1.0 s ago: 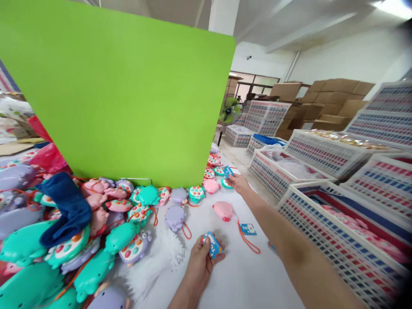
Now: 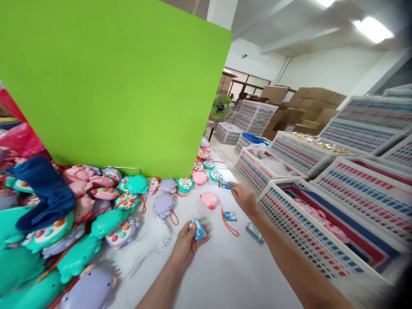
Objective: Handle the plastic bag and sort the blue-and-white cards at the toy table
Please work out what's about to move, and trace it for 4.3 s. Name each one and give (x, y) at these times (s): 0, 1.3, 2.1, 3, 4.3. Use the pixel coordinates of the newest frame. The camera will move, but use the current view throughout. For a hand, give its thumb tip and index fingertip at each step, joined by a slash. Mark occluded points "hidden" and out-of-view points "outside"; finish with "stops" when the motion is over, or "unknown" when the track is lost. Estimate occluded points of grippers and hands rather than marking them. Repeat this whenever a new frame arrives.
thick stack of blue-and-white cards: (198, 229) (197, 227) (199, 229) (192, 229) (214, 255)
loose blue-and-white cards: (225, 185) (205, 222) hidden hidden hidden
left hand: (198, 222)/(198, 223) (184, 217)/(196, 217) (184, 217)/(200, 217) (197, 223)/(195, 217) (222, 262)/(222, 238)
right hand: (233, 189)/(230, 189) (212, 230)/(205, 230) (210, 231)/(204, 232) (202, 207)/(197, 205) (225, 263)/(223, 262)

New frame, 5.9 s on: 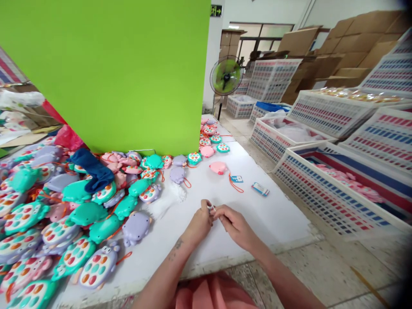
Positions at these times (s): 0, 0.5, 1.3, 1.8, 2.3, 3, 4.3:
thick stack of blue-and-white cards: (211, 209) (206, 206) (205, 205) (200, 198) (202, 198) (211, 204) (203, 204)
pale rubber band: hidden (219, 216) (219, 216) (218, 205) (222, 204) (212, 206) hidden
left hand: (212, 218)/(213, 208) (213, 207)/(208, 203) (212, 215)/(209, 207) (208, 203)/(206, 196) (211, 199)/(209, 195) (207, 209)/(213, 196) (209, 211)/(203, 199)
right hand: (220, 217)/(215, 220) (222, 217)/(223, 220) (224, 225)/(230, 232) (236, 215)/(231, 199) (223, 204)/(219, 182) (218, 200)/(210, 203) (214, 199)/(213, 193)

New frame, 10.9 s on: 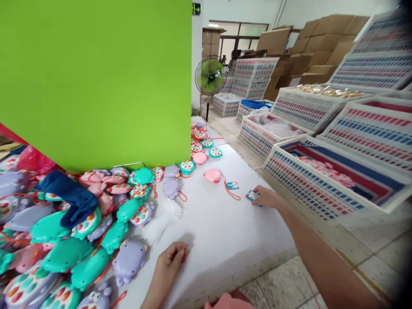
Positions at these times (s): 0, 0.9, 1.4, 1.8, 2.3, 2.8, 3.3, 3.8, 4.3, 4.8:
small stack of blue-and-white cards: (252, 197) (250, 205) stops
bundle of white plastic tag fasteners: (167, 215) (167, 215) (167, 215) (173, 214) (191, 218) (198, 219) (202, 219) (207, 217) (219, 206) (206, 209)
left hand: (184, 248)/(187, 248) (184, 250)/(188, 252) (181, 250)/(188, 248) (166, 223)/(166, 207) (177, 237)/(181, 215) (197, 238)/(193, 215) (169, 241)/(173, 235) (161, 232)/(163, 232) (194, 220)/(192, 215) (191, 223)/(190, 216)
right hand: (254, 202)/(254, 192) (228, 172)/(229, 175) (232, 166)/(231, 164) (190, 233)/(188, 238) (201, 231)/(202, 235) (185, 237)/(182, 229) (204, 226)/(202, 227) (217, 223)/(214, 222) (219, 215)/(219, 211) (207, 216)/(207, 214)

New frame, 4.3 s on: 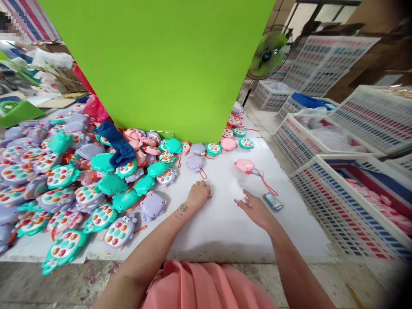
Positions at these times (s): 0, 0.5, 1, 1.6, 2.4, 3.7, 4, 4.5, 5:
small stack of blue-and-white cards: (273, 202) (273, 202) (273, 202) (273, 202) (265, 197) (208, 187) stops
bundle of white plastic tag fasteners: (239, 191) (227, 190) (221, 202) (203, 228) stops
left hand: (210, 196)/(209, 192) (206, 198)/(206, 192) (197, 193)/(197, 193) (201, 196)/(201, 193) (219, 229)/(220, 207) (184, 208)/(183, 208) (188, 205)/(189, 206) (184, 209)/(192, 207) (197, 208)/(198, 202)
right hand: (237, 199)/(236, 196) (225, 197)/(224, 195) (226, 208)/(224, 206) (210, 206)/(207, 196) (266, 204)/(261, 204) (224, 200)/(219, 201) (214, 204)/(210, 206) (216, 202)/(212, 202) (205, 210)/(202, 210)

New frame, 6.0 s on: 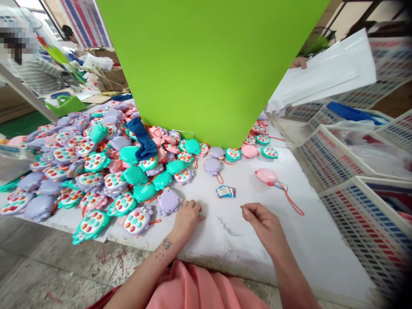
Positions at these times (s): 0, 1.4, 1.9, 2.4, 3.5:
single blue-and-white card: hidden (221, 190) (215, 188) (212, 198) (215, 203)
left hand: (201, 216)/(199, 211) (224, 197)/(218, 190) (215, 192)/(214, 191) (219, 204)/(212, 197) (215, 207)/(216, 201)
right hand: (244, 210)/(242, 210) (241, 215)/(239, 214) (241, 213)/(239, 213) (229, 206)/(227, 207) (225, 203)/(223, 208)

